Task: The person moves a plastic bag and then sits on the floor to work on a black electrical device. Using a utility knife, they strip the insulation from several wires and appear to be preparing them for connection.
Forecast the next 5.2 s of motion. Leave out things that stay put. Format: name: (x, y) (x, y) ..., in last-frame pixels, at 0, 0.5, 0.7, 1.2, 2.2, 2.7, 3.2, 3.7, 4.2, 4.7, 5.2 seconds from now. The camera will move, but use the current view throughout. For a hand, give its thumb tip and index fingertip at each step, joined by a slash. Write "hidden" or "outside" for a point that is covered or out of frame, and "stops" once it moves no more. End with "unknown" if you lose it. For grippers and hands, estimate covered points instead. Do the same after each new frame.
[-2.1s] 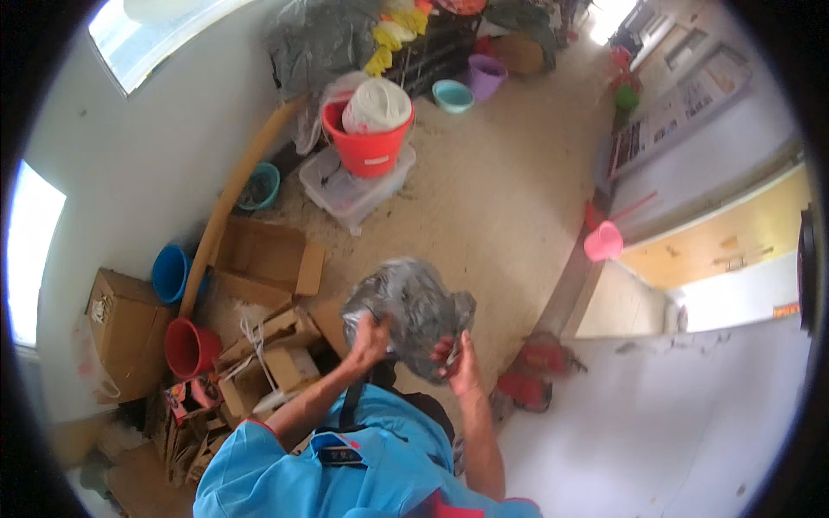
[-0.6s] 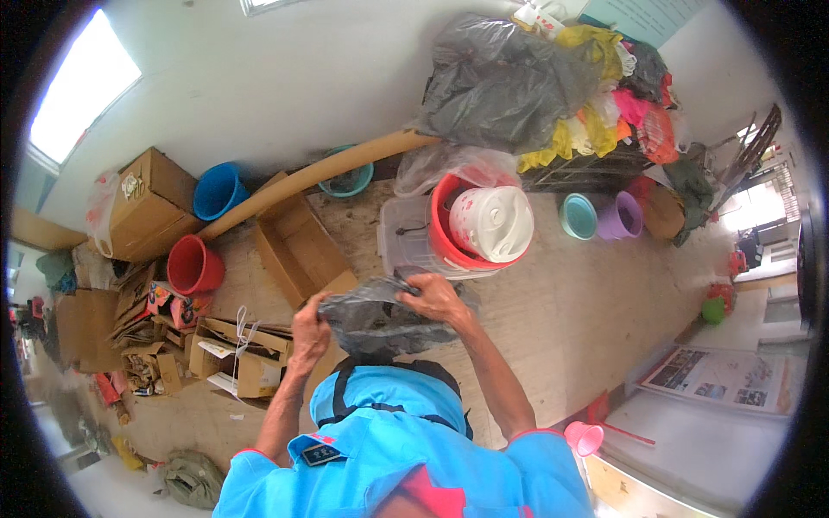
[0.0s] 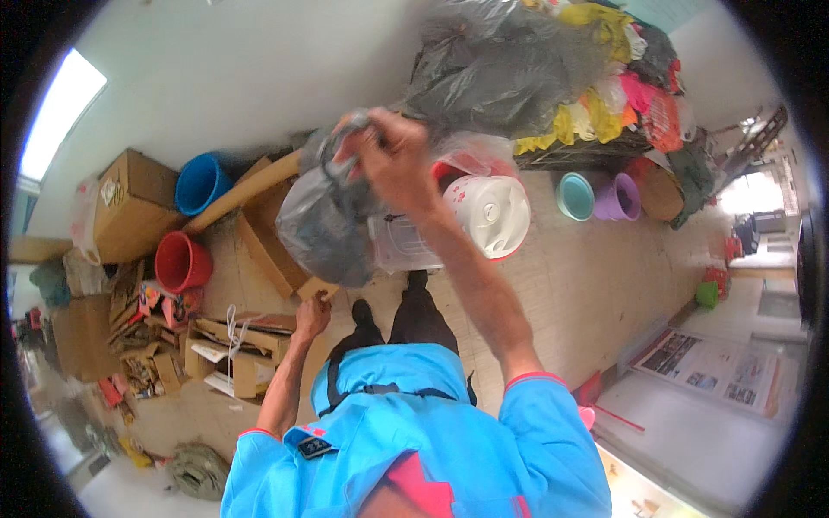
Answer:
gray plastic bag: (329, 218) (361, 155) (358, 117) (516, 6) (494, 49) (501, 69) (498, 67) (502, 58) (488, 53) (449, 53) (449, 53)
left hand: (332, 304)/(324, 290) (389, 216)/(340, 188) (376, 171)/(330, 160) (460, 48)/(470, 16) (481, 65)/(481, 45) (473, 74)/(472, 61) (474, 76)/(468, 69) (482, 80)/(486, 65) (372, 198)/(369, 195) (324, 348)/(325, 347) (365, 359)/(370, 362)
right hand: (350, 138)/(345, 141) (358, 164)/(364, 161) (428, 101)/(426, 107) (652, 47)/(640, 44) (506, 71)/(521, 71) (496, 81)/(509, 80) (495, 67)/(502, 68) (481, 52)/(483, 55) (479, 57)/(484, 56) outside outside

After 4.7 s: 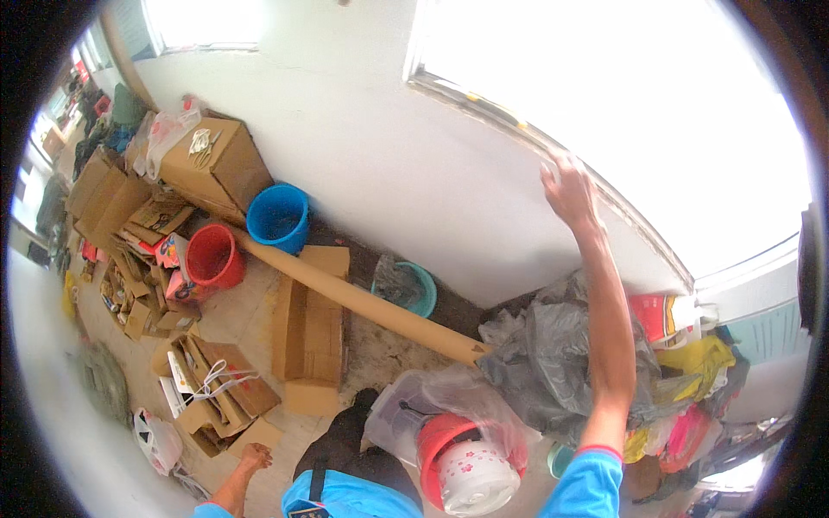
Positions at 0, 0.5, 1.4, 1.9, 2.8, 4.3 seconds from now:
yellow and black utility knife: (499, 114) (493, 101) (348, 435) (271, 517) (143, 486) (78, 268)
left hand: (266, 452)/(267, 451) (291, 485)/(294, 487) (295, 472)/(299, 469) (285, 499)/(291, 496) (156, 490)/(162, 481) (70, 358)/(73, 360)
right hand: (547, 171)/(556, 158) (517, 118)/(523, 107) (364, 442)/(368, 433) outside/(291, 512) (153, 490)/(158, 490) (83, 275)/(87, 273)

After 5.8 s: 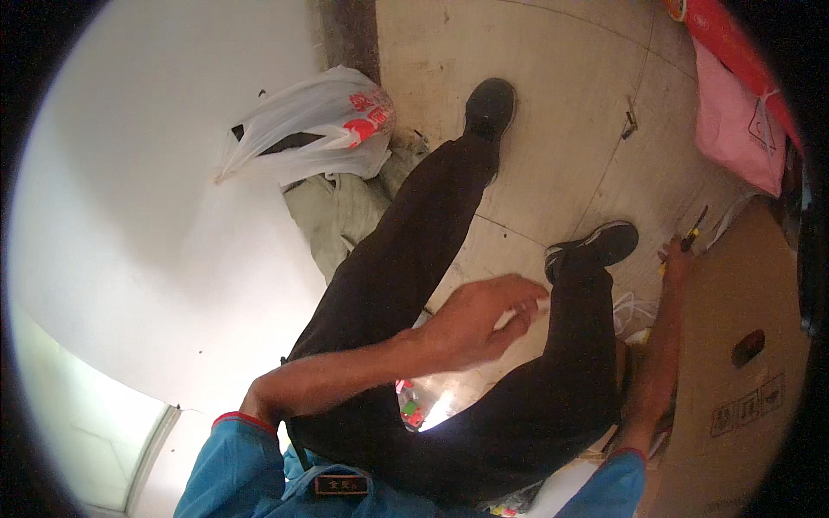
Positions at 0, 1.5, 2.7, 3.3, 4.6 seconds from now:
yellow and black utility knife: (686, 241) (352, 298) (518, 350) (703, 243) hidden
olive green woven sack of scrap: (342, 214) (339, 235) (360, 219) (339, 230) (339, 230)
left hand: (524, 316)/(538, 298) (295, 270)/(295, 266) (338, 298)/(327, 292) (348, 310)/(357, 308) unknown
right hand: (672, 232)/(668, 239) (350, 313)/(365, 308) (498, 341)/(510, 346) (643, 258)/(645, 269) unknown

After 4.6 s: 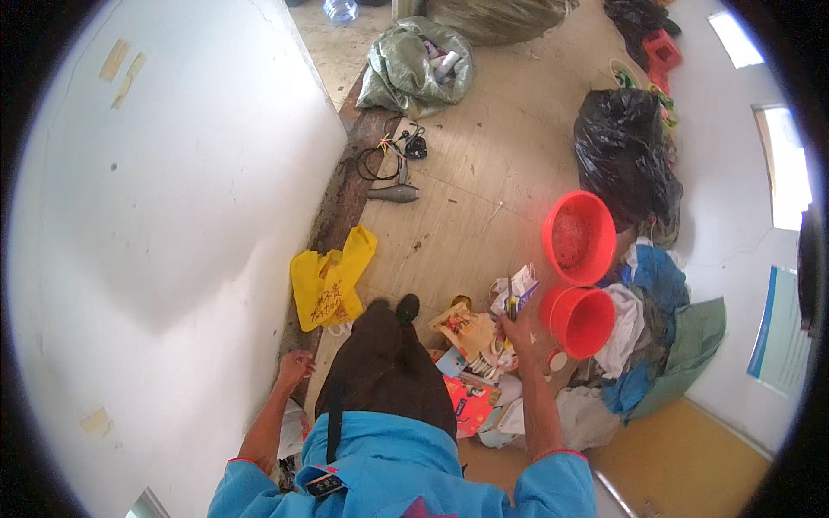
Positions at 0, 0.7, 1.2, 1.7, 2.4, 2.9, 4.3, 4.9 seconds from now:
yellow and black utility knife: (510, 306) (459, 166) (416, 148) (443, 142) (461, 111) (475, 110) (486, 109) (485, 105)
black electrical base with cord: (414, 146) (414, 146) (415, 153) (431, 159) (431, 116) (444, 114) (453, 114) (455, 111)
left hand: (308, 357)/(311, 358) (407, 205)/(408, 208) (453, 195)/(452, 197) (436, 190)/(435, 196) (436, 136)/(432, 143) (454, 124)/(457, 129) (456, 127)/(465, 131) (458, 118)/(460, 123)
right hand: (500, 315)/(500, 324) (458, 172)/(466, 176) (423, 147)/(418, 142) (440, 149)/(445, 151) (453, 117)/(453, 122) (466, 114)/(467, 121) (477, 110)/(476, 117) (479, 106)/(477, 114)

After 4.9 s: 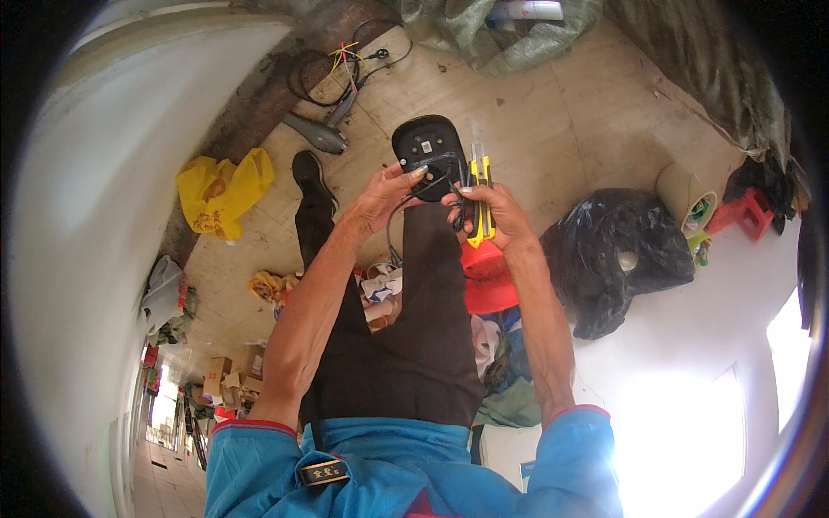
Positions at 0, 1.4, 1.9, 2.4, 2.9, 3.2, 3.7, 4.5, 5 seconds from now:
yellow and black utility knife: (481, 190) (489, 195) (474, 198) (449, 204) (447, 224) (427, 212) (416, 213) (457, 185) (467, 158)
black electrical base with cord: (429, 155) (407, 170) (411, 167) (418, 164) (388, 171) (386, 171) (377, 168) (405, 173) (412, 158)
left hand: (421, 174)/(428, 167) (407, 192)/(406, 188) (410, 183)/(409, 178) (404, 197)/(418, 202) (382, 196)/(389, 203) (383, 192)/(387, 201) (371, 188)/(371, 199) (400, 196)/(401, 210) (414, 191)/(409, 187)
right hand: (468, 190)/(456, 190) (471, 192)/(465, 178) (451, 195)/(449, 184) (425, 199)/(425, 191) (423, 222)/(422, 217) (417, 224)/(420, 226) (409, 224)/(413, 220) (420, 190)/(445, 186) (435, 173)/(462, 164)

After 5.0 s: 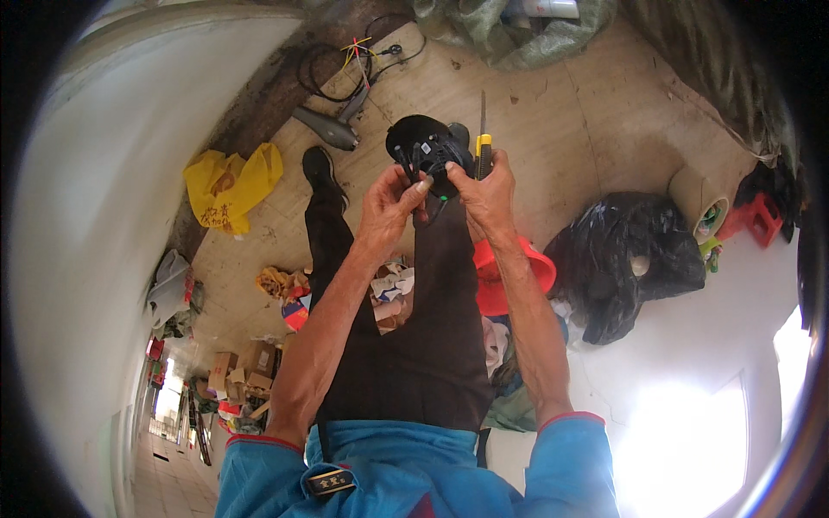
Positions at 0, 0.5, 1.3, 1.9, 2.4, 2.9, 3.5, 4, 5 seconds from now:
yellow and black utility knife: (483, 153) (487, 149) (449, 116) (459, 99) (444, 77) (484, 85) (466, 115) (464, 112) (453, 108)
black electrical base with cord: (426, 152) (427, 151) (431, 146) (453, 135) (431, 101) (450, 100) (446, 99) (454, 94) (446, 93)
left hand: (428, 185)/(423, 181) (443, 197)/(430, 186) (454, 193)/(453, 161) (429, 162)/(435, 144) (423, 109)/(430, 97) (460, 109)/(463, 101) (446, 104)/(449, 93) (440, 95)/(445, 88) (433, 88)/(432, 81)
right hand: (449, 167)/(477, 159) (457, 159)/(480, 157) (448, 144)/(475, 126) (458, 122)/(477, 110) (436, 95)/(454, 86) (469, 94)/(487, 92) (461, 114)/(460, 123) (458, 117)/(464, 120) (447, 115)/(456, 117)

